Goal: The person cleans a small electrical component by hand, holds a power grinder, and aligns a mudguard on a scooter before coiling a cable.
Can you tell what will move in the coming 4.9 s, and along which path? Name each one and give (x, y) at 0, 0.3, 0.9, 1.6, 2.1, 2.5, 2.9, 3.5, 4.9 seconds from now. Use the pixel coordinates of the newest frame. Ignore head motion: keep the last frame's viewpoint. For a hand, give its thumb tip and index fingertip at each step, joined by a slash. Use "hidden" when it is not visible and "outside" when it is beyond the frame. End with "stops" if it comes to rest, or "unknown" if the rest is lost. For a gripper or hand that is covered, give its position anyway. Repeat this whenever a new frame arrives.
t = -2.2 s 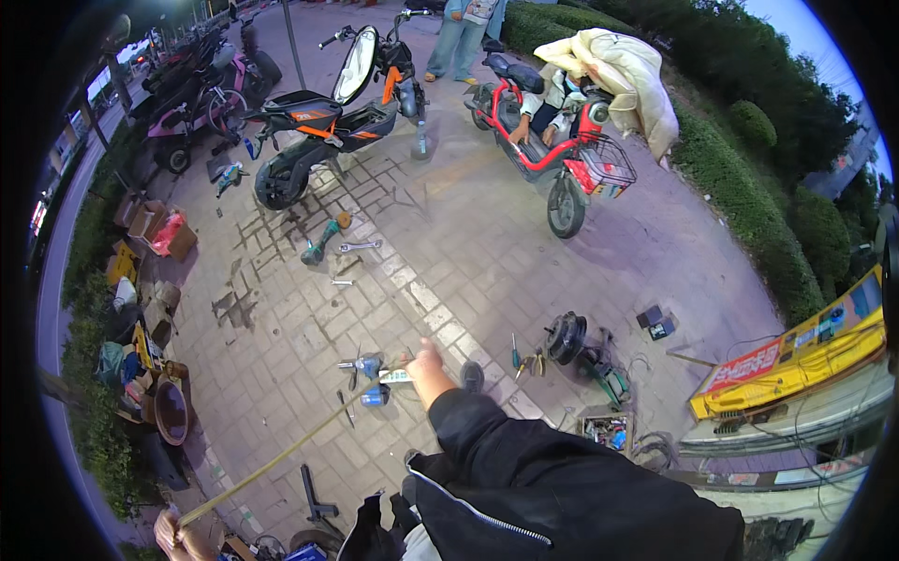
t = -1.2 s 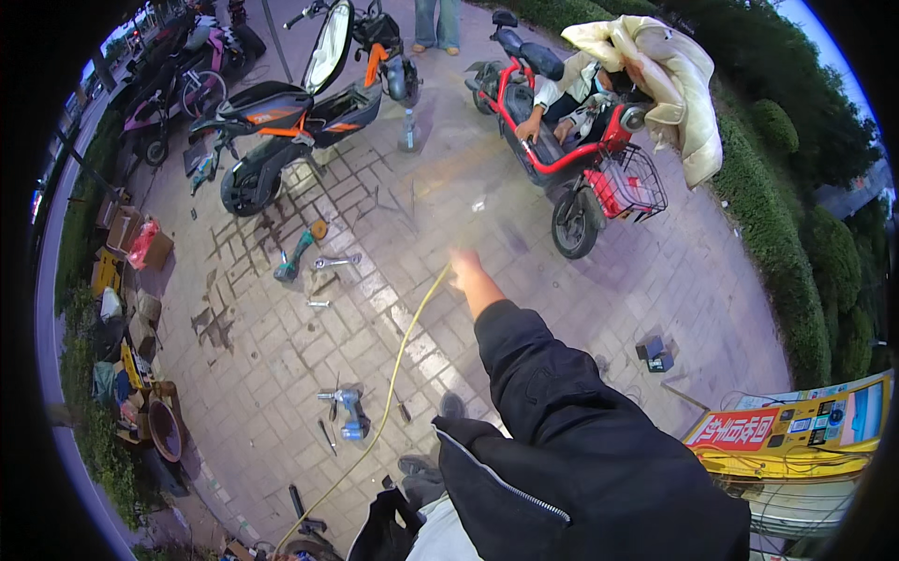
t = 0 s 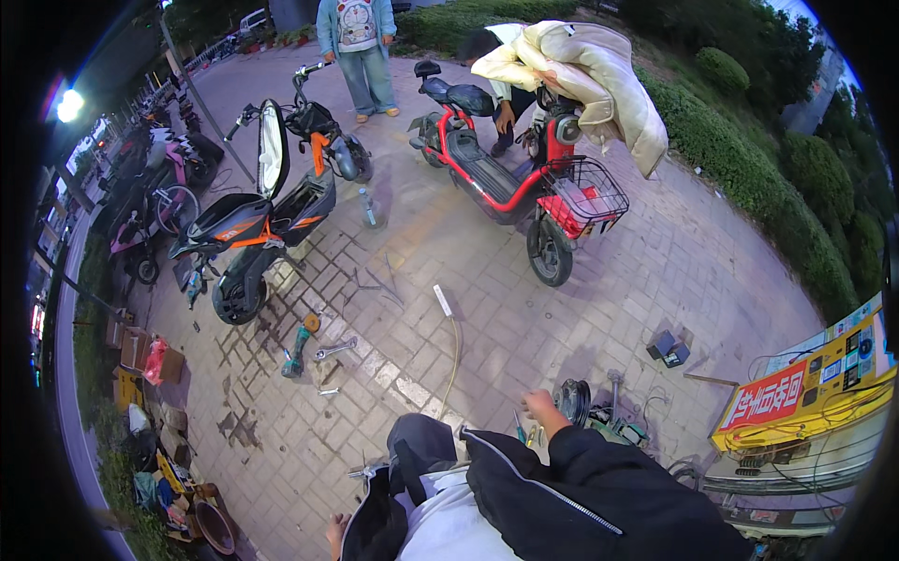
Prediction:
left hand: (330, 506)/(341, 504) (329, 467)/(339, 469) (298, 395)/(306, 398) (307, 393)/(312, 402) (305, 295)/(302, 301) (334, 251)/(331, 257) (335, 174)/(334, 179) (356, 139)/(352, 144) (366, 157)/(365, 159)
right hand: (523, 393)/(524, 396) (555, 408)/(554, 412) (533, 360)/(531, 366) (502, 307)/(504, 309) (542, 186)/(540, 196) (542, 136)/(540, 141) (549, 143)/(549, 153) (554, 134)/(551, 144) (509, 256)/(504, 265)

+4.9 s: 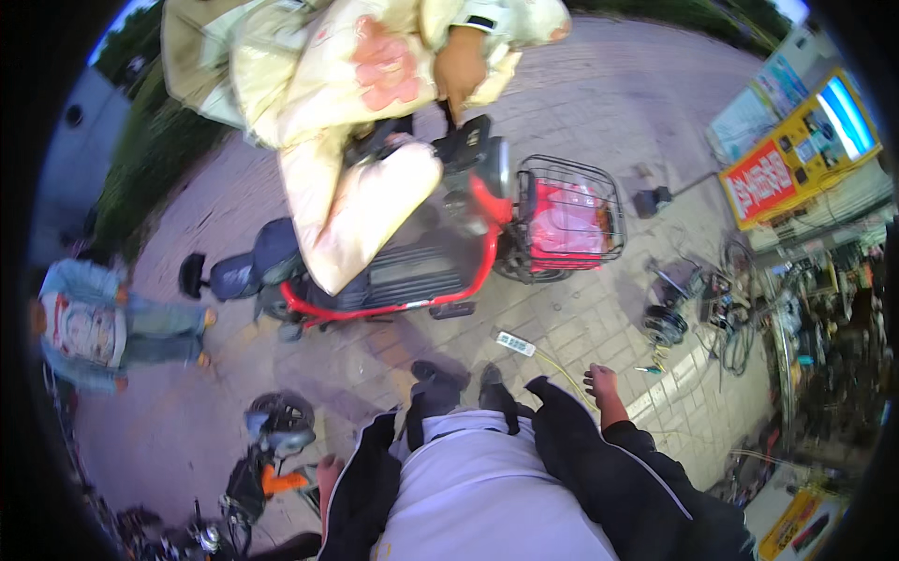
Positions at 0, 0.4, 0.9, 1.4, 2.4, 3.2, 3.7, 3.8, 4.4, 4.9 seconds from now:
left hand: (345, 457)/(343, 455) (375, 463)/(373, 460) (357, 443)/(360, 445) (368, 445)/(368, 441) (379, 435)/(364, 421) (375, 431)/(372, 424) stops
right hand: (596, 367)/(593, 371) (602, 379)/(598, 385) (599, 397)/(595, 404) unknown

